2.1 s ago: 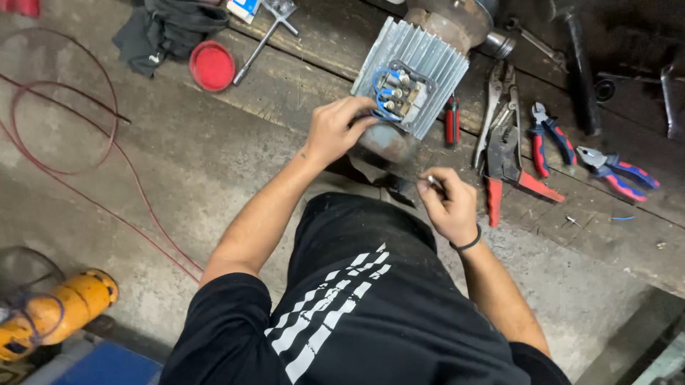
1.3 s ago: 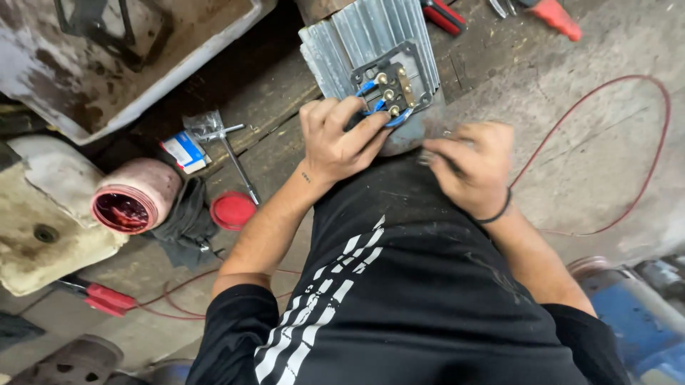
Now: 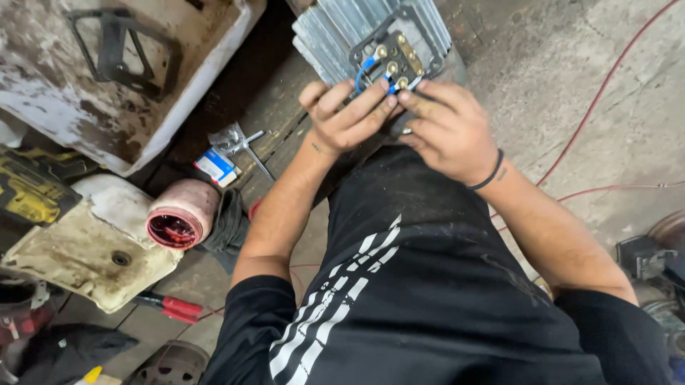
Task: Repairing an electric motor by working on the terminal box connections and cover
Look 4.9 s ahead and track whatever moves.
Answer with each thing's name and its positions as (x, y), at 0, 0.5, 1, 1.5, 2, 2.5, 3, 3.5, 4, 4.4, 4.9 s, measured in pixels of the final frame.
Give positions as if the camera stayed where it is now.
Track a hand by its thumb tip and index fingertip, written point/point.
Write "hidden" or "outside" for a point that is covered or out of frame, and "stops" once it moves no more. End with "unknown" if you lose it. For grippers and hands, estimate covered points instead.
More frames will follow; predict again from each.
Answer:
small silver combination wrench: (411, 130) (457, 122) (433, 82) (425, 93) (387, 142) (430, 84) (426, 97) (417, 124) (425, 90) (419, 77) (420, 73)
left hand: (390, 103)/(393, 101) (401, 103)/(391, 100) (397, 104)/(391, 101) (391, 101)/(386, 105) (387, 109)/(389, 104) (393, 104)/(391, 103) (392, 109)/(390, 106) (390, 114)/(393, 104) (401, 100)/(390, 85) (402, 97)/(382, 79) (410, 83)/(382, 86)
right hand: (399, 137)/(411, 126) (454, 123)/(449, 104) (438, 82)/(443, 76) (425, 96)/(437, 107) (386, 141)/(385, 154) (432, 87)/(435, 96) (423, 103)/(448, 112) (414, 127)/(409, 151) (424, 93)/(434, 111) (427, 78)/(455, 85) (425, 75)/(457, 86)

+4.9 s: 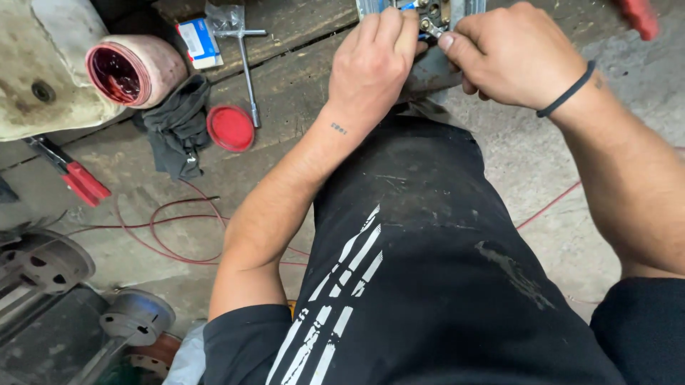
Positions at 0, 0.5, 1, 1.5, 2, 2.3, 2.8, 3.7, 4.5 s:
small silver combination wrench: (442, 36) (426, 43) (416, 70) (392, 63) (386, 62) (406, 88) (435, 64) (420, 47) (429, 72)
bunch of blue wires: (411, 13) (407, 19) (411, 39) (422, 38) (424, 38) (390, 22) (381, 8) (383, 2) outside
left hand: (430, 31)/(403, 19) (422, 35)/(405, 11) (415, 44)/(404, 18) (413, 50)/(399, 28) (410, 54)/(398, 34) (388, 37)/outside (383, 10)/outside (397, 40)/outside (386, 17)/outside
right hand: (445, 40)/(467, 69) (433, 45)/(425, 73) (410, 71)/(409, 105) (387, 61)/(380, 84) (385, 59)/(371, 87) (394, 89)/(385, 98) (424, 71)/(423, 78) (402, 37)/(419, 37) (421, 76)/(432, 61)

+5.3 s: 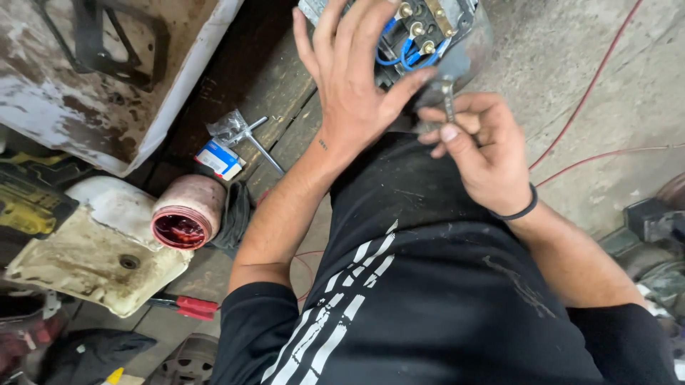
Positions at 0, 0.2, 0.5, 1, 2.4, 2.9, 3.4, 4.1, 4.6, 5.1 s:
small silver combination wrench: (449, 110) (456, 93) (438, 78) (438, 64) (414, 75) (427, 76) (415, 81) (377, 55) (380, 56) (425, 117)
finned silver electric motor: (398, 21) (394, 17) (398, 9) (391, 4) (397, 12) (391, 14) (388, 9) outside outside outside
left hand: (434, 73)/(393, 5) (427, 65)/(397, 20) (421, 60)/(396, 47) (418, 64)/(399, 41) (406, 74)/(370, 9) (410, 72)/(378, 13) (408, 72)/(383, 23) (412, 76)/(384, 11) (366, 73)/(381, 17) (379, 55)/(376, 15)
right hand: (445, 130)/(457, 112) (455, 111)/(465, 98) (446, 95)/(438, 77) (446, 81)/(444, 81) (415, 102)/(401, 141) (431, 94)/(429, 141) (412, 94)/(408, 141) (358, 70)/(334, 88) (347, 71)/(326, 67) (406, 134)/(397, 146)

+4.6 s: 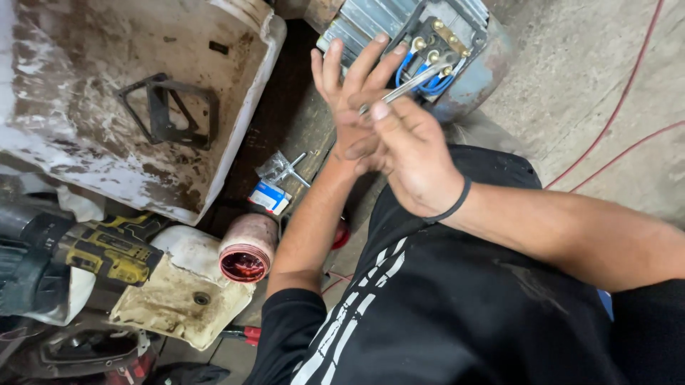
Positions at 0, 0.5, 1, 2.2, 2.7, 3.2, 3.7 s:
small silver combination wrench: (404, 89) (456, 133) (462, 129) (427, 76) (424, 95) (421, 114) (418, 131)
finned silver electric motor: (409, 34) (416, 27) (416, 27) (416, 27) (424, 22) (428, 23) (439, 28)
bunch of blue wires: (418, 77) (416, 76) (430, 74) (425, 48) (427, 64) stops
left hand: (393, 104)/(399, 52) (403, 87)/(394, 54) (423, 81)/(394, 59) (422, 67)/(397, 38) (389, 77)/outside (407, 71)/(439, 7) (407, 67)/(439, 7)
right hand: (376, 108)/(356, 106) (440, 152)/(432, 164) (448, 147)/(441, 144) (437, 73)/(433, 69) (425, 90)/(492, 10) (417, 77)/(463, 23) (426, 120)/(419, 90)

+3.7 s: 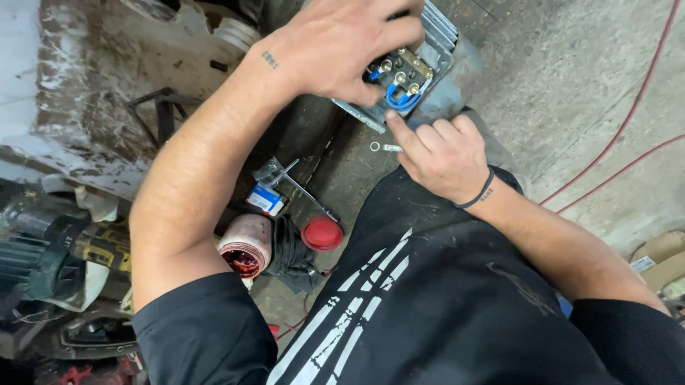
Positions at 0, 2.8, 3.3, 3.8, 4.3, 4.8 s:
small silver combination wrench: (392, 148) (401, 150) (436, 133) (376, 45) (378, 38) (380, 31)
finned silver electric motor: (405, 59) hidden hidden (367, 74) (367, 77) (355, 71)
right hand: (400, 138)/(391, 112) (401, 149)/(402, 117) (436, 130)/(443, 113) (402, 35)/(408, 29) (360, 28)/(365, 34) (367, 27)/outside

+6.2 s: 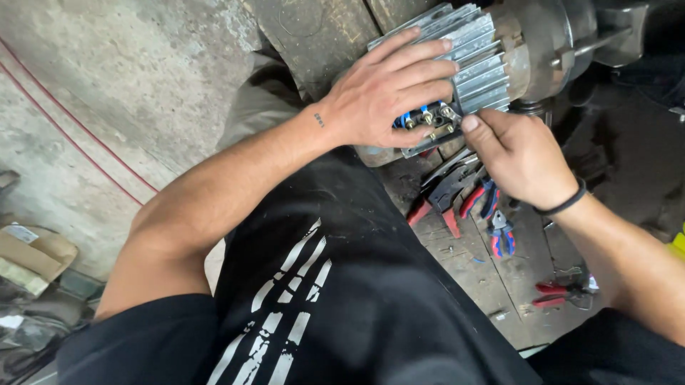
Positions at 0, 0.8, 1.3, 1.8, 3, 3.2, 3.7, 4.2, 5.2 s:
small silver combination wrench: (458, 120) (455, 104) (466, 121) (457, 131) (458, 99) (458, 100) (467, 100) (423, 153) (424, 130)
finned silver electric motor: (449, 75) (435, 75) (443, 78) (443, 81) (434, 82) (437, 81) (432, 77) (423, 77) (405, 70)
bunch of blue wires: (413, 114) (413, 114) (413, 114) (413, 114) (413, 114) (413, 114) (413, 114) (405, 103) (383, 113)
left hand: (436, 127)/(447, 92) (435, 125)/(442, 86) (432, 123)/(445, 88) (437, 124)/(444, 91) (430, 121)/(440, 90) (428, 119)/(440, 88) (404, 132)/(433, 82) (377, 110)/(409, 65) (370, 136)/(376, 117)
right hand: (466, 123)/(491, 149) (462, 95)/(501, 91) (481, 131)/(481, 96) (451, 174)/(469, 106) (456, 83)/(491, 81) (456, 84)/(501, 85) (451, 112)/(494, 89) (424, 156)/(409, 107) (408, 146)/(391, 91)

